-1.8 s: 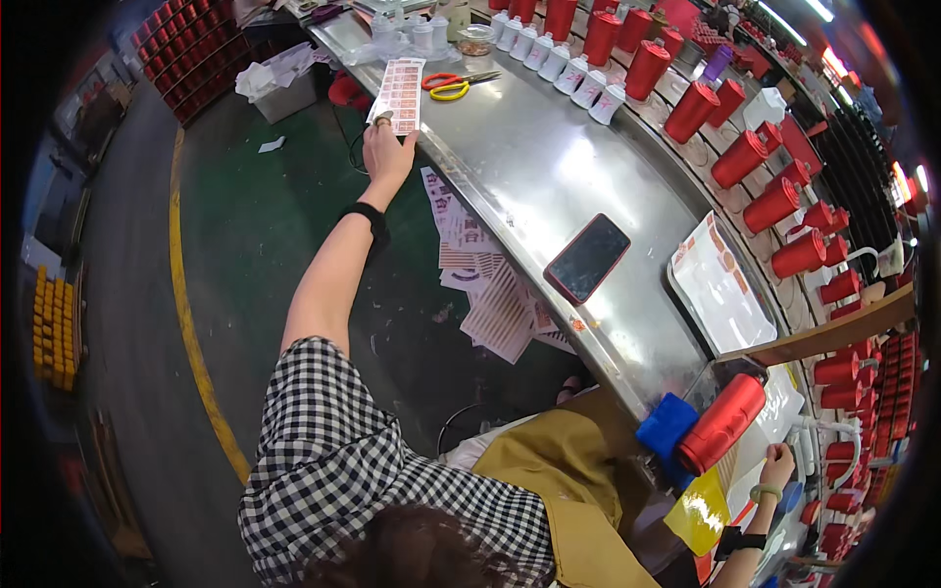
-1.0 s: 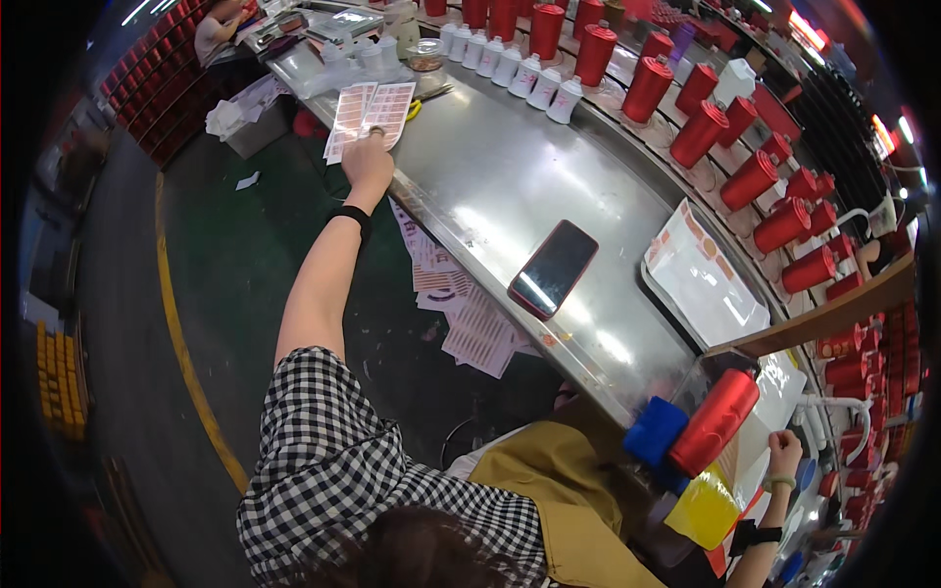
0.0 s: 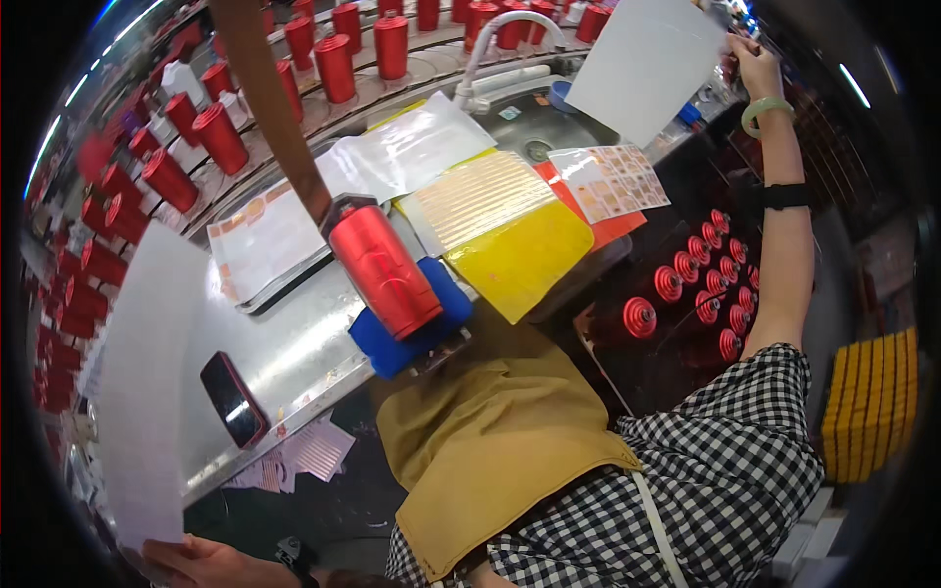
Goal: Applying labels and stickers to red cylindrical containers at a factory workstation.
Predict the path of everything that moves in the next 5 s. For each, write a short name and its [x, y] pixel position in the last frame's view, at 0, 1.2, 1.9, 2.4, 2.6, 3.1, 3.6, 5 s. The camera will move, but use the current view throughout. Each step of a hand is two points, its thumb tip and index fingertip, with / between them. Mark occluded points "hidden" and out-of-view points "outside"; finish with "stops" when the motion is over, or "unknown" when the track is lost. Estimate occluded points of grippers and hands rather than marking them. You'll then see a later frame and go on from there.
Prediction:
printed decal sheet strip with white back: [147, 382] [476, 182] [557, 178] [604, 99] [583, 110] [551, 103] stops
plain white backing paper: [644, 66] [688, 189] hidden hidden hidden hidden hidden hidden
left hand: [156, 544]/[152, 537] [346, 268]/[294, 221] [459, 237]/[407, 182] [401, 267]/[362, 224] [369, 305]/[325, 262] [331, 353]/[284, 321] [238, 302]/[209, 274] [257, 193]/[251, 196]
right hand: [730, 35]/[725, 41] [708, 172]/[704, 173] [563, 248]/[544, 202] [617, 103]/[614, 114] [589, 119]/[591, 128] [505, 121]/[508, 114] [460, 129]/[458, 120] [403, 181]/[397, 173]

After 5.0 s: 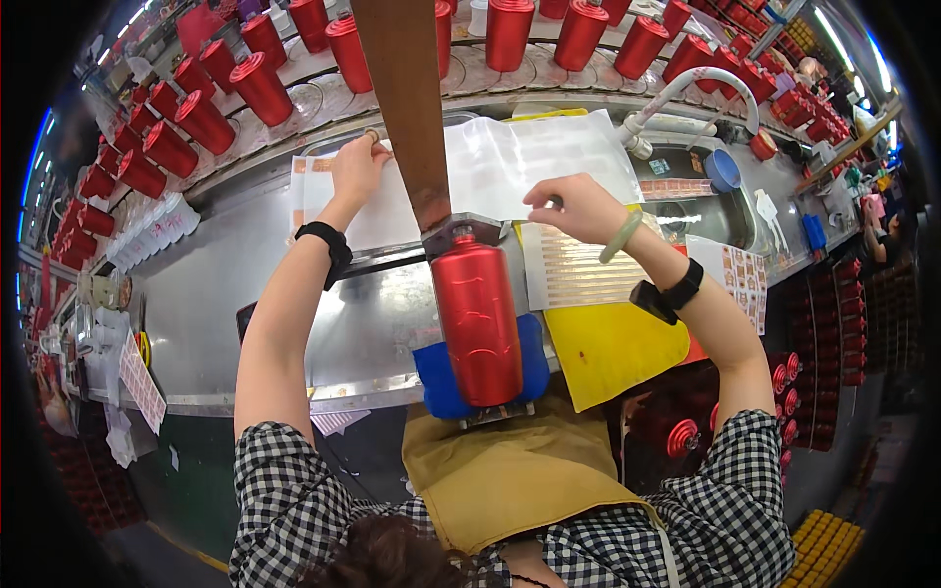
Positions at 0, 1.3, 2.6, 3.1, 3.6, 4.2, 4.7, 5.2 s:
printed decal sheet strip with white back: [675, 188] [668, 186] hidden hidden hidden [724, 184] hidden hidden
small dark squeegee: hidden hidden hidden hidden [745, 418] [731, 269] [560, 503] [513, 346]
left hand: [383, 154]/[376, 155] [317, 251]/[320, 222] [370, 421]/[377, 378] [563, 504]/[561, 448] [352, 436]/[366, 439] [427, 371]/[427, 382] [403, 508]/[405, 512] [413, 516]/[409, 515]
right hand: [535, 215]/[531, 203] [676, 218]/[680, 215] [790, 283]/[790, 264] [812, 383]/[822, 362] [764, 387]/[768, 370] [718, 226]/[714, 202] [537, 499]/[537, 487] [485, 333]/[489, 334]

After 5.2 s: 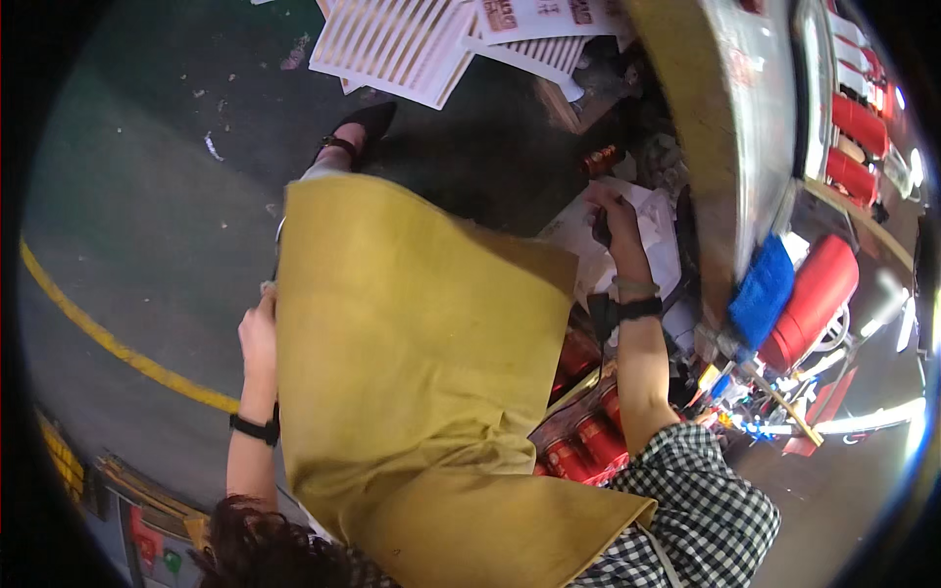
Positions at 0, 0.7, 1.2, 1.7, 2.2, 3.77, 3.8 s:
red bottle with gold labels: [603, 160] [603, 160] [604, 160] [598, 169] [593, 192] [717, 556] [727, 561]
small dark squeegee: [601, 226] hidden hidden [594, 199] [588, 273] outside outside
left hand: [290, 306]/[276, 294] [368, 129]/[361, 108] [377, 125]/[377, 97] [370, 141]/[364, 117] [257, 276]/[267, 280] [408, 490]/[409, 414] [502, 560]/[555, 530]
right hand: [595, 187]/[588, 189] [607, 156]/[609, 172] [604, 143]/[597, 148] [606, 169]/[594, 167] [634, 211]/[580, 192] outside/[670, 548] outside/[689, 551]

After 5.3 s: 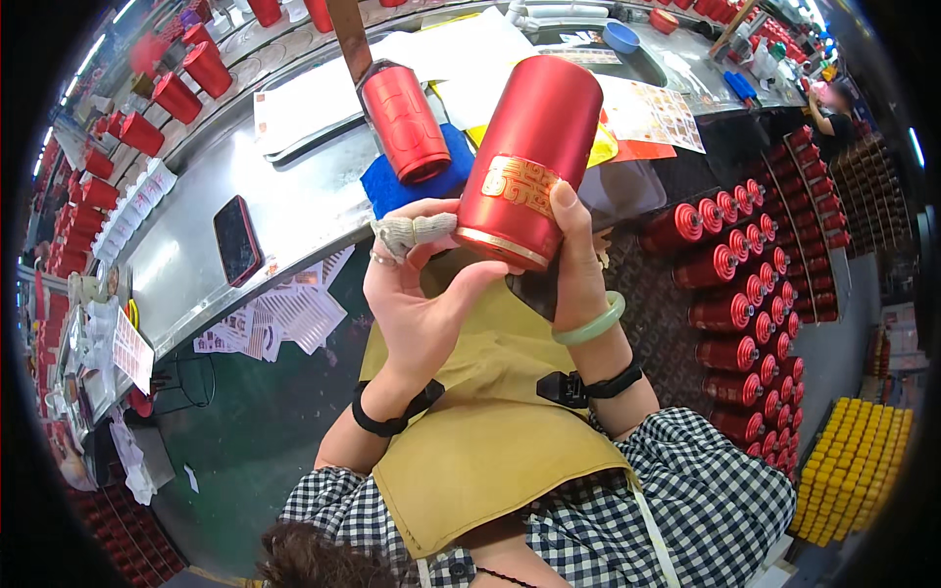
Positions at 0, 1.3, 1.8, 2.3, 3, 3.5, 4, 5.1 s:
red bottle with gold labels: [529, 162] [547, 54] [579, 152] [587, 182] [588, 185] [595, 191] [595, 199] [729, 401]
small dark squeegee: [535, 290] [625, 133] [682, 76] hidden hidden hidden hidden hidden
left hand: [495, 267]/[448, 218] [551, 49]/[531, 41] [564, 127]/[569, 132] [583, 152]/[576, 160] [580, 171]/[570, 149] [551, 157]/[590, 165] [527, 150]/[589, 164] [563, 201]/[575, 194]
right hand: [562, 177]/[504, 177] [556, 132]/[572, 90] [645, 48]/[626, 40] [609, 82]/[598, 90] [604, 62]/[618, 103] [615, 61]/[620, 100] [628, 76]/[627, 113] [746, 407]/[745, 410]

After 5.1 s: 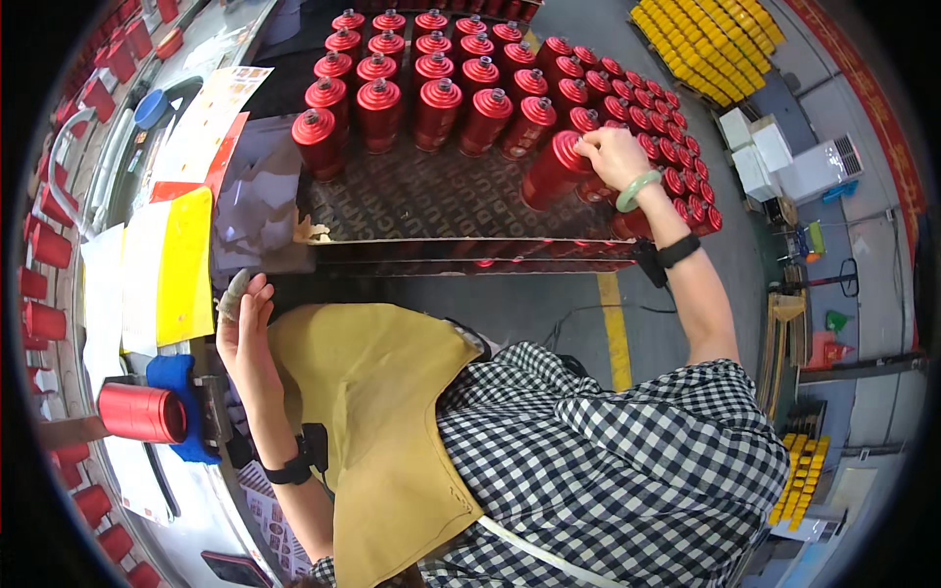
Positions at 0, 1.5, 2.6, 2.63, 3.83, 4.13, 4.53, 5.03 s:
red bottle with gold labels: [557, 168] [589, 168] stops
left hand: [244, 299]/[245, 275] [285, 393]/[283, 373] [367, 523]/[356, 515] [375, 525]/[365, 516] [334, 470]/[338, 468] [294, 509]/[292, 505] [201, 439]/[150, 471] [188, 410]/[139, 450]
right hand: [577, 147]/[581, 146] [586, 191]/[579, 187] [397, 307]/[406, 302] [396, 312]/[407, 306] [319, 263]/[317, 256] [313, 264]/[306, 260] [253, 302]/[259, 298] [163, 400]/[150, 382]

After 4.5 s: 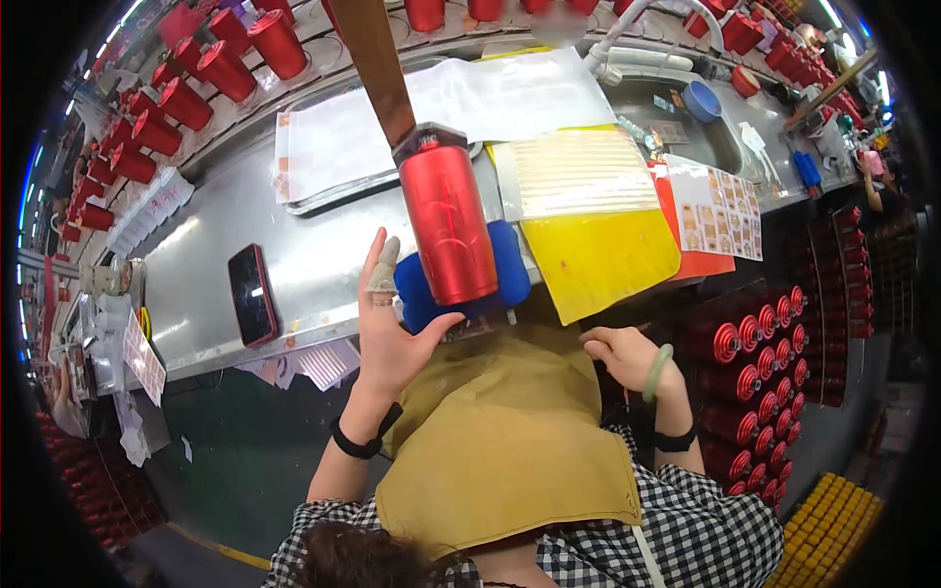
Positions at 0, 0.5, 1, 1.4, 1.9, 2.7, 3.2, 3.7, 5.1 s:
left hand: [451, 310]/[393, 237] [480, 290]/[407, 207] [474, 288]/[412, 210] [468, 289]/[411, 213] [468, 282]/[412, 208] [451, 258]/[401, 203] [394, 223]/[378, 174] [361, 254]/[440, 279] [437, 211]/[423, 187]
right hand: [589, 341]/[585, 336] [499, 275]/[499, 234] [477, 304]/[488, 214] [482, 299]/[488, 216] [472, 291]/[489, 207] [458, 265]/[466, 202] [452, 230]/[466, 182] outside/[255, 15] [570, 207]/[548, 214]

